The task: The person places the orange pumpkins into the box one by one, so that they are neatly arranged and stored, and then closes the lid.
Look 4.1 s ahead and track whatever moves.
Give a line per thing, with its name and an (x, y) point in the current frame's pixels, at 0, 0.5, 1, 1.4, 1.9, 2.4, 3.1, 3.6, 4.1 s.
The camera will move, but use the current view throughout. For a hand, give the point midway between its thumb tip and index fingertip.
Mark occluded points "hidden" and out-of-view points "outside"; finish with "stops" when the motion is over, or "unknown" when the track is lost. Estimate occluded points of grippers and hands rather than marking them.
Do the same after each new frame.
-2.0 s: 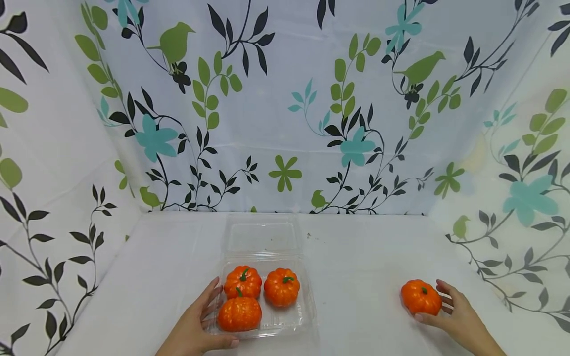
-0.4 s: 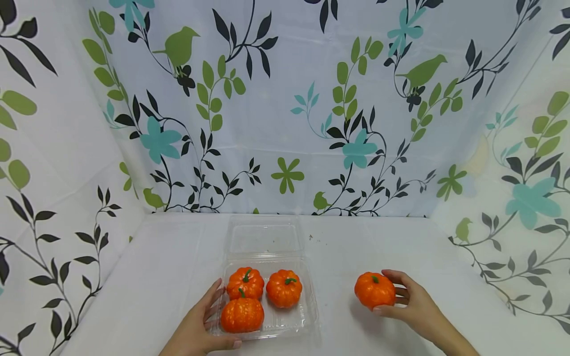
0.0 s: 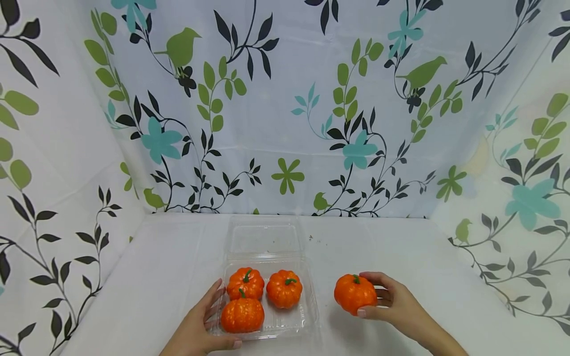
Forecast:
small orange pumpkin: (355, 295) (322, 301) (304, 303) (297, 307) (291, 309) (288, 312) stops
left hand: (229, 303) (229, 304) (229, 304) (229, 304) (229, 304) (229, 304) (229, 304) (230, 304) (225, 289)
right hand: (353, 289) (320, 293) (304, 291) (296, 297) (291, 301) (287, 304) (283, 308) (283, 308) (294, 284)

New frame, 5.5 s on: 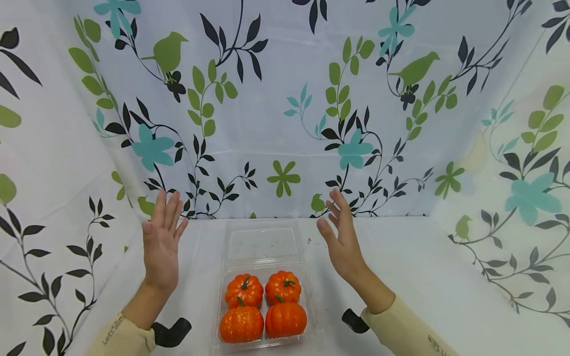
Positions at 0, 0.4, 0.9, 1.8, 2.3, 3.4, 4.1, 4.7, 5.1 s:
clear plastic clamshell box: (264, 288) (264, 288) (264, 288) (264, 286) (265, 279) (266, 289) (265, 299) stops
left hand: (156, 203) (155, 211) (183, 229) (193, 231) (193, 222) (196, 224) (202, 265) (206, 286) (203, 294)
right hand: (321, 204) (334, 200) (322, 223) (314, 226) (319, 218) (326, 218) (319, 259) (318, 284) (319, 285)

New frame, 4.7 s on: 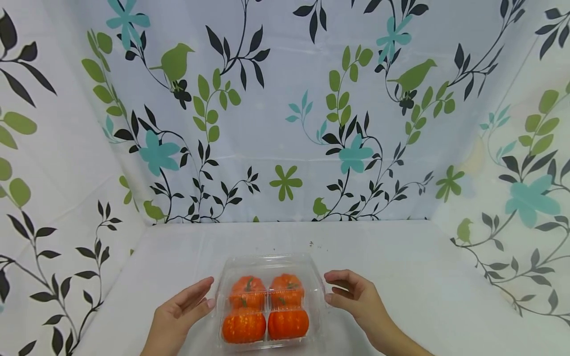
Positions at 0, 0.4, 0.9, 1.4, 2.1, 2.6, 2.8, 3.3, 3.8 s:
left hand: (210, 286) (207, 294) (209, 307) (214, 323) (217, 334) (217, 337) (217, 338) (214, 338) (215, 332)
right hand: (320, 285) (320, 286) (321, 296) (318, 312) (316, 322) stops

